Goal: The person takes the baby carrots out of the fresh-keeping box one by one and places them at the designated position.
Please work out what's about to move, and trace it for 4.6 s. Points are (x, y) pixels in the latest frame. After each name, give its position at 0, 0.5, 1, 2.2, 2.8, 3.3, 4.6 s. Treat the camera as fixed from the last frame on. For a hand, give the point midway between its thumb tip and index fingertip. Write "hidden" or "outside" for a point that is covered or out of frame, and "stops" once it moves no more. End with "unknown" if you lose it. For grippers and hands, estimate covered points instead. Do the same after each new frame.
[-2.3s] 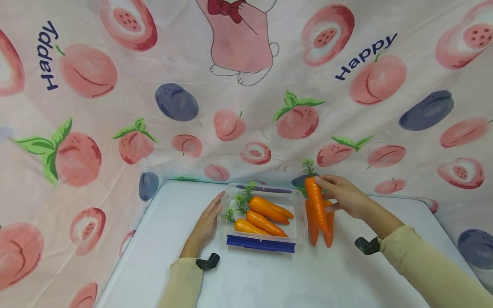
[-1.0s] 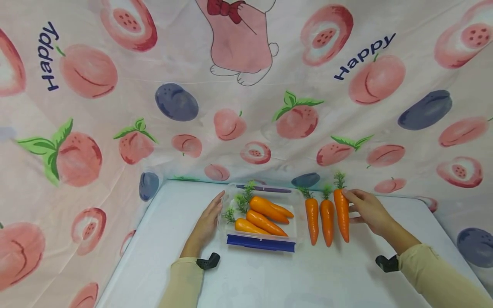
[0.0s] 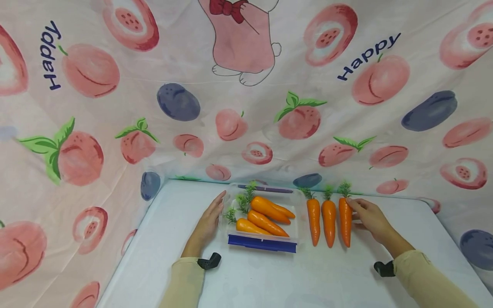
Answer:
right hand: (346, 202) (347, 202) (346, 204) (343, 207) (347, 205) (348, 204) (308, 195)

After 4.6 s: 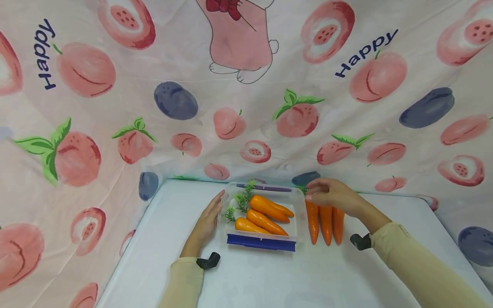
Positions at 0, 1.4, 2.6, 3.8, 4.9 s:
orange toy carrot with green top: (268, 209) (268, 209) (270, 216) (304, 200) (343, 204)
right hand: (307, 193) (261, 199) (254, 205) (297, 181) (339, 181)

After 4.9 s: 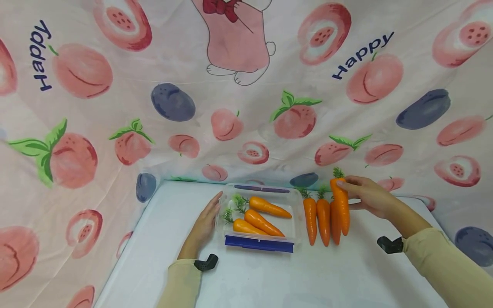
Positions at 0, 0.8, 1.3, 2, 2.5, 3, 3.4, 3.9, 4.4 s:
orange toy carrot with green top: (340, 204) (352, 208) (358, 210) (354, 216) (352, 219) (351, 221) stops
right hand: (337, 182) (353, 185) (358, 190) (356, 196) (356, 201) (353, 203) stops

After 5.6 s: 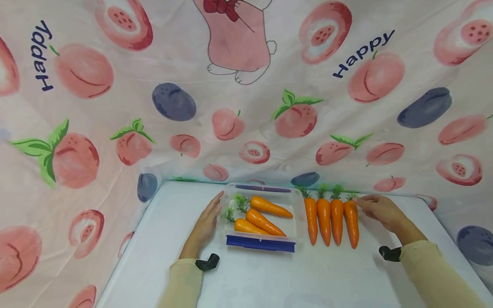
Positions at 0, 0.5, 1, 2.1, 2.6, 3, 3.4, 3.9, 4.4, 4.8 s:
right hand: (358, 200) (343, 193) (323, 191) (274, 193) (262, 199) (259, 202) (258, 205) (259, 208) stops

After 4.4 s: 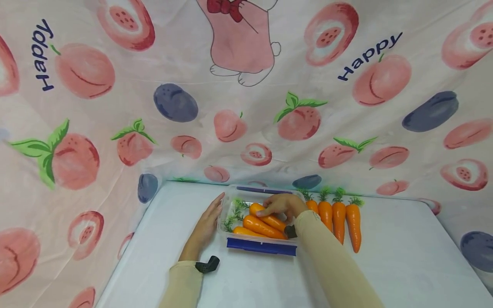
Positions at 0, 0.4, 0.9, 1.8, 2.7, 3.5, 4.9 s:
orange toy carrot with green top: (268, 218) (269, 217) (267, 214) (275, 205) (298, 202) (325, 204) (372, 215)
right hand: (261, 212) (262, 213) (260, 208) (267, 196) (292, 188) (321, 187) (372, 201)

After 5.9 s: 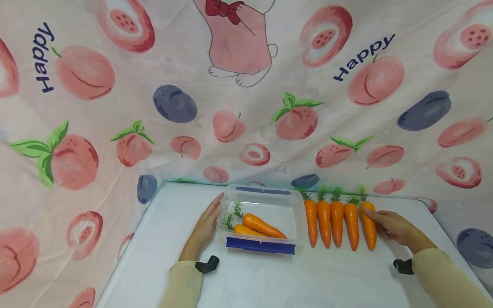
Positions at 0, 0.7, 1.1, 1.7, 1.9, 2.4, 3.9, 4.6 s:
right hand: (368, 214) (366, 215) (370, 213) (366, 202) (354, 199) (324, 194) (251, 210) (242, 220)

